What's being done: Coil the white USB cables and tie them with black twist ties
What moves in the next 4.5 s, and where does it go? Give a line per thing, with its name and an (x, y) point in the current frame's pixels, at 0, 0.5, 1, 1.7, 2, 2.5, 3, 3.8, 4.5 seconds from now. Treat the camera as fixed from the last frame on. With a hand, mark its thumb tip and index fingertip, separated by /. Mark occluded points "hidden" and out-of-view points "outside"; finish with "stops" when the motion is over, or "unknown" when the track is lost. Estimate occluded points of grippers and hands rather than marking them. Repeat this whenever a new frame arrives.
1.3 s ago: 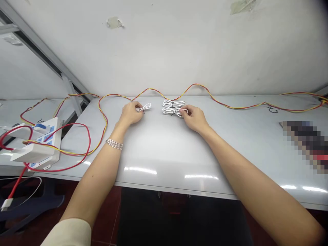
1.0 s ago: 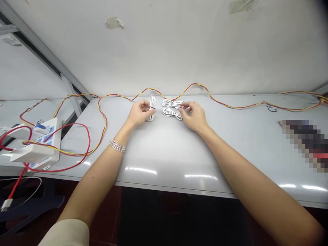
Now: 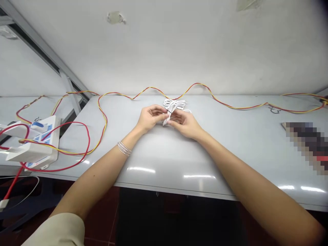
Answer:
white USB cable: (169, 113) (169, 114) (169, 115) (169, 115) (170, 115) (171, 118) (169, 120) (170, 116) (171, 120)
black twist tie: (169, 112) (169, 114) (169, 113) (168, 112) (168, 112) (159, 103) (155, 109) hidden hidden
left hand: (170, 117)/(165, 113) (166, 113)/(167, 114) (169, 117)/(166, 114) (165, 113)/(167, 115) (163, 113)/(168, 113) (153, 106)/(157, 106) (153, 109)/(154, 108) (169, 114)/(166, 117) (164, 113)/(166, 119)
right hand: (166, 121)/(165, 115) (167, 122)/(166, 117) (167, 121)/(165, 117) (168, 120)/(167, 119) (168, 119)/(165, 115) (172, 120)/(168, 114) (173, 119)/(169, 118) (170, 116)/(170, 115) (185, 107)/(178, 106)

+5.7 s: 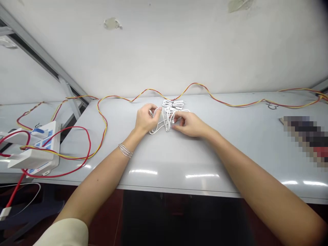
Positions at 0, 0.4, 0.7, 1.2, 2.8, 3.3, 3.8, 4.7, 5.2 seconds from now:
white USB cable: (164, 120) (166, 125) (166, 125) (166, 124) (163, 126) (163, 125) (163, 124) (166, 124) (170, 124)
left hand: (161, 108)/(158, 112) (158, 108)/(154, 117) (163, 112)/(160, 115) (173, 122)/(169, 116) (170, 116)/(166, 119) (170, 117)/(165, 120) (171, 114)/(167, 120) (173, 116)/(173, 118) (172, 120)/(177, 119)

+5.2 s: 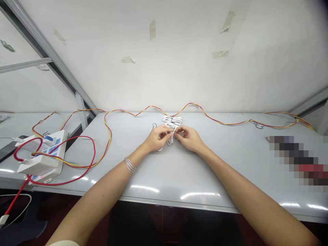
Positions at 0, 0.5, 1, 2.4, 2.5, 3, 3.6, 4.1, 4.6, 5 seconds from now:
left hand: (171, 133)/(176, 132) (168, 132)/(165, 136) (164, 124)/(154, 132) (161, 131)/(163, 126) (161, 129)/(163, 126) (162, 127)/(164, 124) (162, 130)/(165, 125) (162, 132)/(165, 125) (164, 131)/(166, 126) (164, 131)/(167, 127)
right hand: (174, 133)/(174, 133) (182, 131)/(180, 132) (193, 122)/(193, 122) (185, 130)/(182, 128) (185, 129)/(182, 127) (179, 133)/(177, 134) stops

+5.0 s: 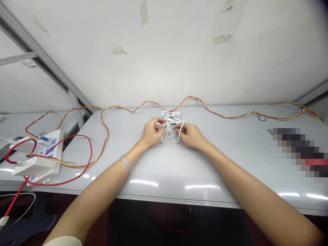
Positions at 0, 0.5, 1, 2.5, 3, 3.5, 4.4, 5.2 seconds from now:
left hand: (163, 127)/(165, 123) (166, 129)/(167, 125) (174, 133)/(171, 126) (171, 128)/(165, 125) (170, 126)/(171, 123) (171, 132)/(167, 120) (173, 126)/(167, 126) (165, 119)/(161, 120)
right hand: (177, 130)/(174, 131) (176, 131)/(174, 132) (176, 131)/(171, 130) (176, 128)/(176, 121) (177, 123)/(178, 131) (183, 121)/(184, 126) (166, 137)/(168, 131) (175, 119)/(181, 129)

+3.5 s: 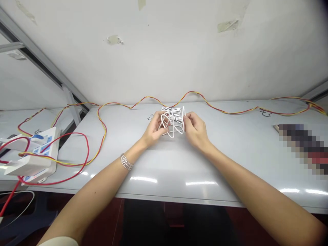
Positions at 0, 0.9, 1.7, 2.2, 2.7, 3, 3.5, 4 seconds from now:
left hand: (172, 128)/(168, 116) (174, 123)/(167, 123) (165, 115)/(161, 117) (165, 114)/(167, 120) (173, 123)/(170, 125) (172, 123)/(169, 123) (168, 121)/(164, 124) (168, 117)/(167, 125)
right hand: (184, 117)/(185, 123) (166, 134)/(169, 128) (176, 115)/(181, 126) (167, 128)/(173, 129) (168, 126)/(171, 130) (168, 125)/(169, 129) (168, 130)/(166, 130) (172, 121)/(173, 122)

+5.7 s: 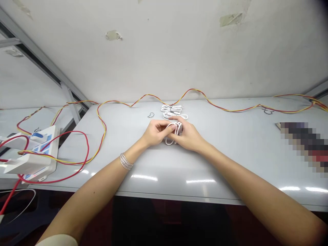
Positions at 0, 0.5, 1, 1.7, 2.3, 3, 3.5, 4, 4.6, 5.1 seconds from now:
white USB cable: (174, 131) (178, 129) (178, 129) (181, 128) (182, 129) (182, 125) (181, 127) (180, 129) (180, 134) (180, 135)
left hand: (178, 126)/(177, 132) (182, 128)/(180, 131) (175, 130)/(172, 130) (172, 136)/(168, 126) (170, 131)/(162, 124) (171, 125)/(169, 120) (179, 124)/(182, 125) (180, 129)/(180, 133) (184, 136)/(174, 143) (183, 139)/(174, 145)
right hand: (166, 133)/(167, 121) (171, 132)/(164, 127) (175, 128)/(169, 122) (177, 131)/(172, 130) (179, 130)/(177, 129) (179, 121)/(178, 117) (177, 125)/(173, 117) (172, 124)/(168, 121) (169, 121)/(163, 127) (174, 119)/(161, 125)

